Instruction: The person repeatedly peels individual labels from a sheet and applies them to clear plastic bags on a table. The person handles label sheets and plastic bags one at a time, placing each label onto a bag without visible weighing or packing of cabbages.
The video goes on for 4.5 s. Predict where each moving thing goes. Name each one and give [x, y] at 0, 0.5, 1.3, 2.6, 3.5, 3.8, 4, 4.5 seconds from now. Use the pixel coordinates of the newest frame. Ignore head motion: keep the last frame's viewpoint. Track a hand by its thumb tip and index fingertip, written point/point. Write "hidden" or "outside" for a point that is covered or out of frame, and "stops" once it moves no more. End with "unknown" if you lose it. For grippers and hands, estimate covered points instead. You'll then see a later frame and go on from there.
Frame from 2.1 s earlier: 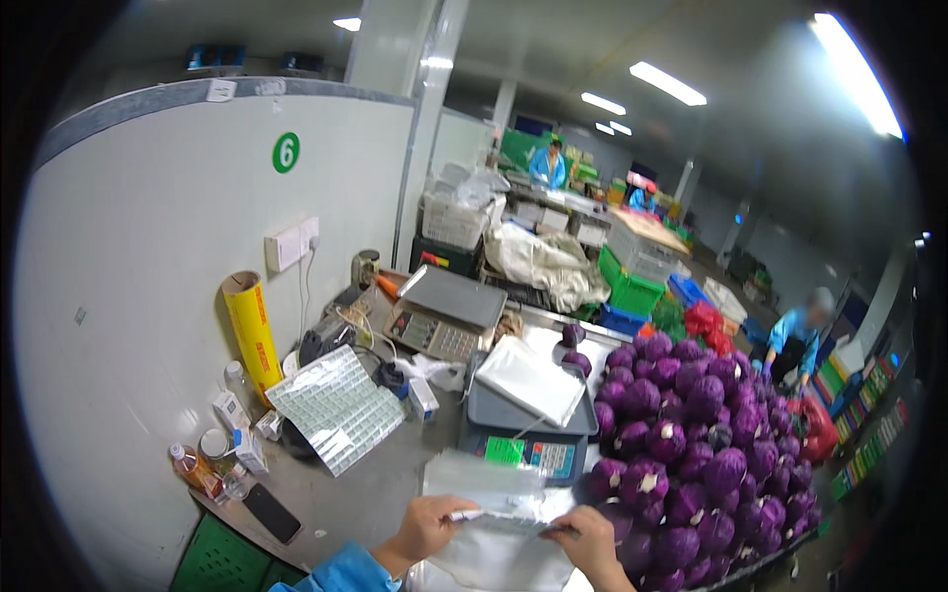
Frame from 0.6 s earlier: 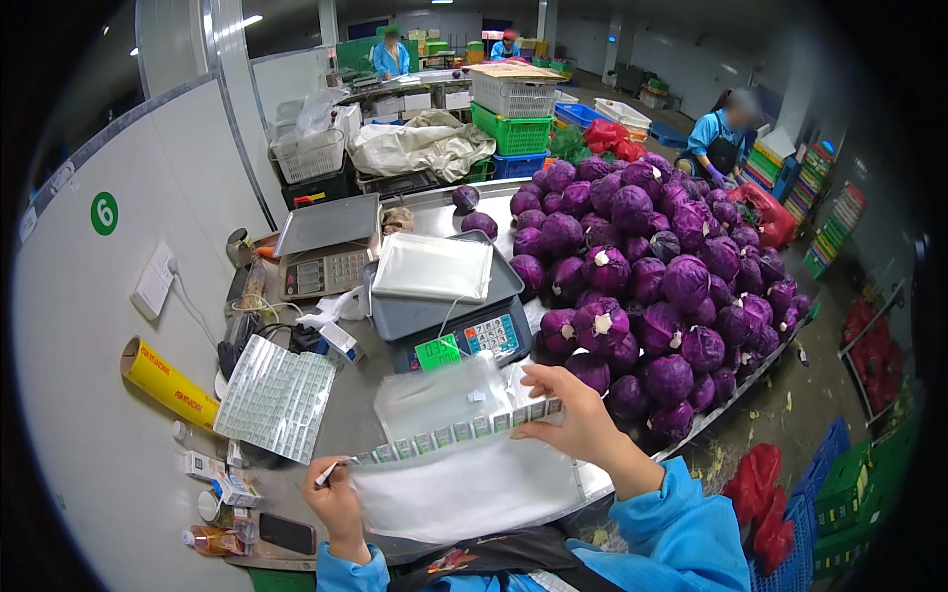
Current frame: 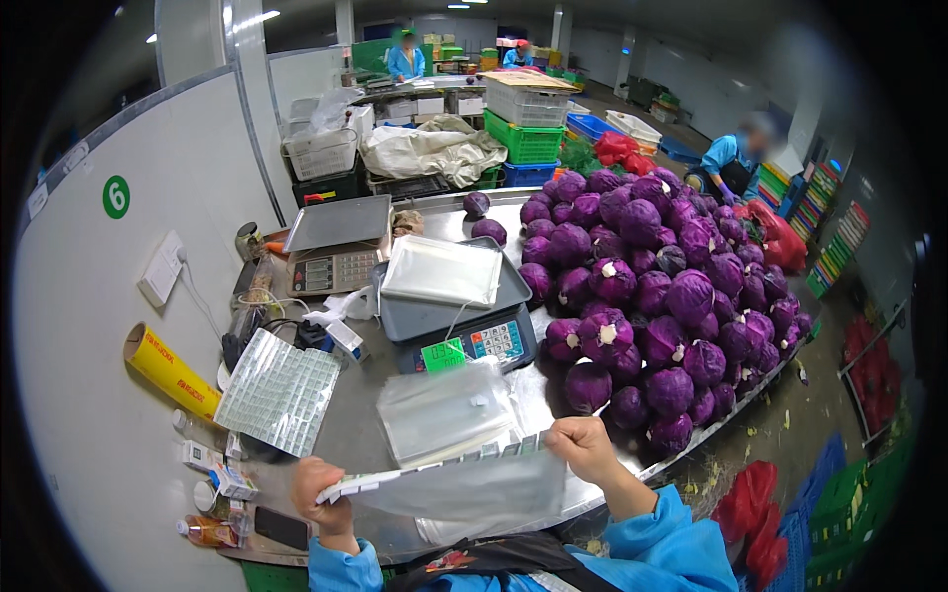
green label sheet with peeled white backing: [444, 480] [480, 476] [479, 472] [317, 437] stops
left hand: [344, 470]/[342, 473] [437, 451]/[435, 437] [419, 451]/[403, 459] [444, 513]/[443, 506] [442, 507]/[438, 504] [419, 485]/[418, 486] [450, 511]/[445, 511] [414, 469]/[384, 456]
right hand: [541, 440]/[548, 446] [481, 454]/[477, 401] [467, 419]/[471, 413] [512, 471]/[526, 461] [510, 475]/[513, 453] [522, 439]/[534, 427] [509, 477]/[514, 456] [506, 475]/[530, 448]

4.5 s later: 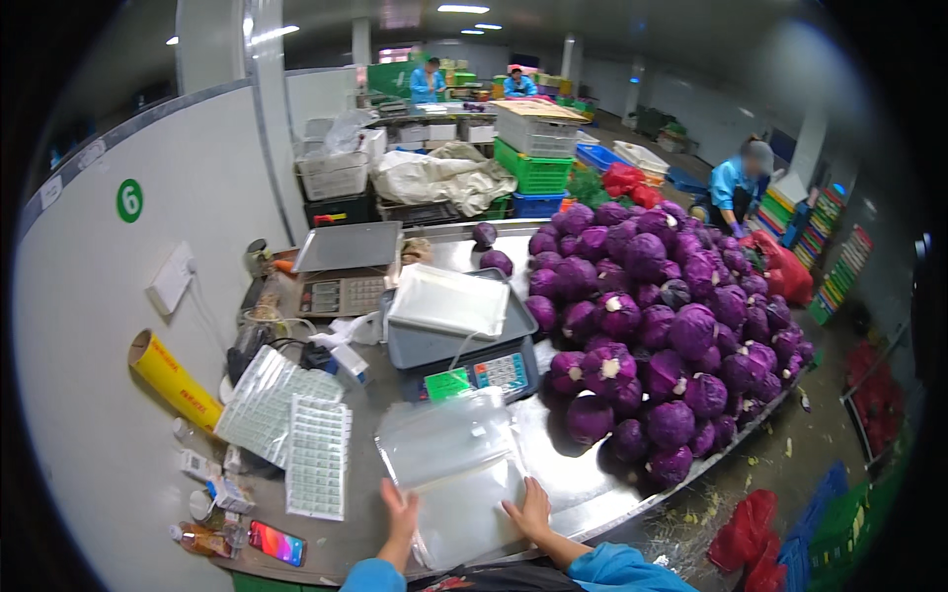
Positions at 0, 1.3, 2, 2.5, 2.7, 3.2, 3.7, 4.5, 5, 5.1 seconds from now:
green label sheet with peeled white backing: [317, 456] [373, 450] [442, 477] [460, 483] [455, 488] [449, 478] [428, 488] [383, 430] [331, 489] [331, 489]
stack of clear plastic bags: [459, 477] [503, 552] [503, 552] [503, 552] [503, 552] [503, 552] [503, 552] [503, 552] [459, 475] [461, 475]
small strip of green labels: hidden hidden hidden hidden hidden [522, 463] [495, 453] [536, 494] [521, 505] [522, 492]
left hand: [415, 492]/[386, 478] [323, 476]/[341, 451] [431, 482]/[421, 477] [445, 485]/[439, 478] [448, 488]/[444, 477] [415, 470]/[419, 461] [399, 468]/[406, 460] [323, 436]/[330, 428] [445, 546]/[441, 542] [446, 540]/[441, 539]
right hand: [507, 503]/[532, 479] [471, 494]/[475, 468] [472, 487]/[475, 471] [464, 487]/[470, 467] [467, 483]/[472, 469] [522, 433]/[527, 424] [507, 473]/[513, 445] [508, 490]/[518, 488] [509, 505]/[522, 503] [522, 494]/[538, 489]

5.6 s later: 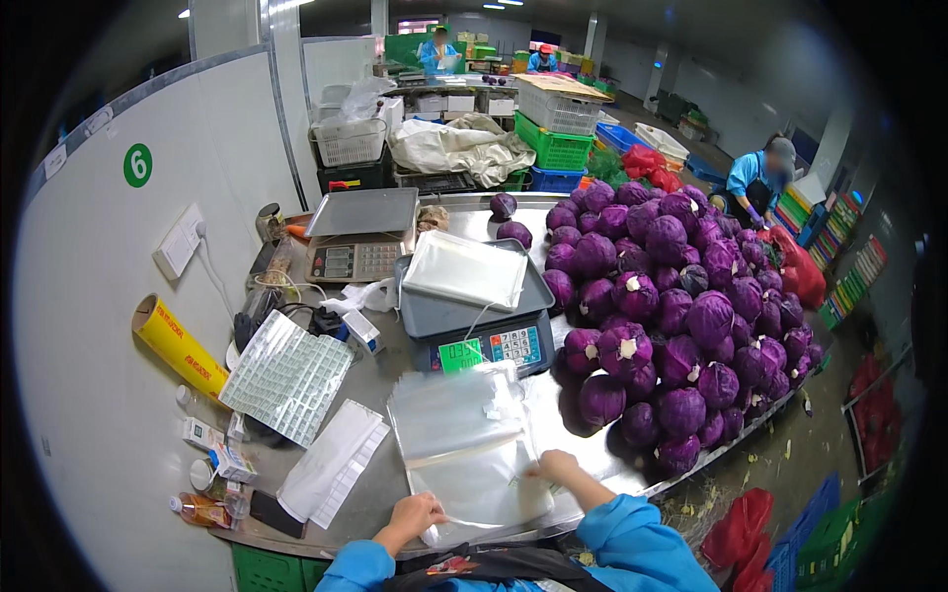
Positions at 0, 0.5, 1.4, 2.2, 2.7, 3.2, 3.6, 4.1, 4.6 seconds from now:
small strip of green labels: [526, 472] [551, 472] [568, 468] hidden hidden hidden hidden hidden hidden
left hand: [444, 516]/[440, 514] [439, 495]/[437, 475] [406, 459]/[408, 463] [444, 512]/[443, 510] [442, 510]/[441, 509] [440, 507]/[438, 499] [424, 429]/[416, 419] [440, 518]/[444, 513] [440, 509]/[439, 508]
right hand: [524, 473]/[543, 472] [541, 455]/[549, 456] [557, 451]/[562, 454] [513, 483]/[515, 458] [511, 473]/[523, 453] [502, 487]/[511, 468] [522, 464]/[535, 460] [566, 452]/[579, 437] [533, 462]/[543, 442]

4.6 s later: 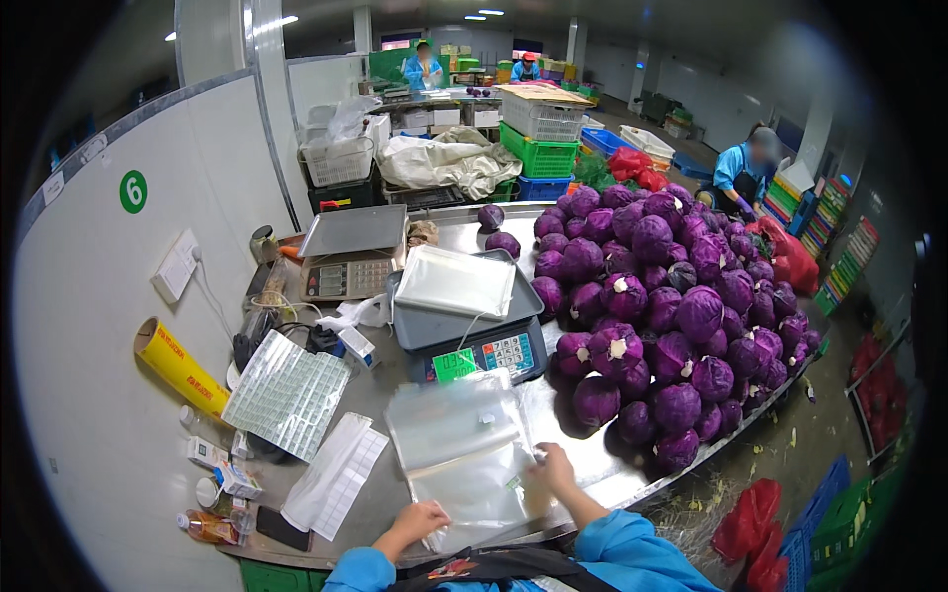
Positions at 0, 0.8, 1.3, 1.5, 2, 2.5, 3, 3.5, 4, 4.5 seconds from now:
green label sheet with peeled white backing: [335, 475] [335, 475] [340, 467] [337, 457] [451, 455] [454, 460] [451, 464] [469, 476] [462, 484] [468, 470]
left hand: [443, 518]/[441, 517] [447, 524]/[446, 519] [343, 466]/[334, 447] [341, 483]/[348, 468] [401, 487]/[376, 466] [403, 496]/[393, 471] [376, 477]/[371, 477] [386, 471]/[383, 473] [445, 476]/[441, 474] [432, 464]/[428, 464]
right hand: [532, 466]/[540, 447] [512, 483]/[514, 468] [550, 467]/[550, 461] [502, 474]/[486, 477] [508, 458]/[511, 427] [525, 462]/[520, 443] [542, 459]/[546, 451] [555, 450]/[561, 444] [494, 480]/[496, 464] [499, 471]/[508, 457]

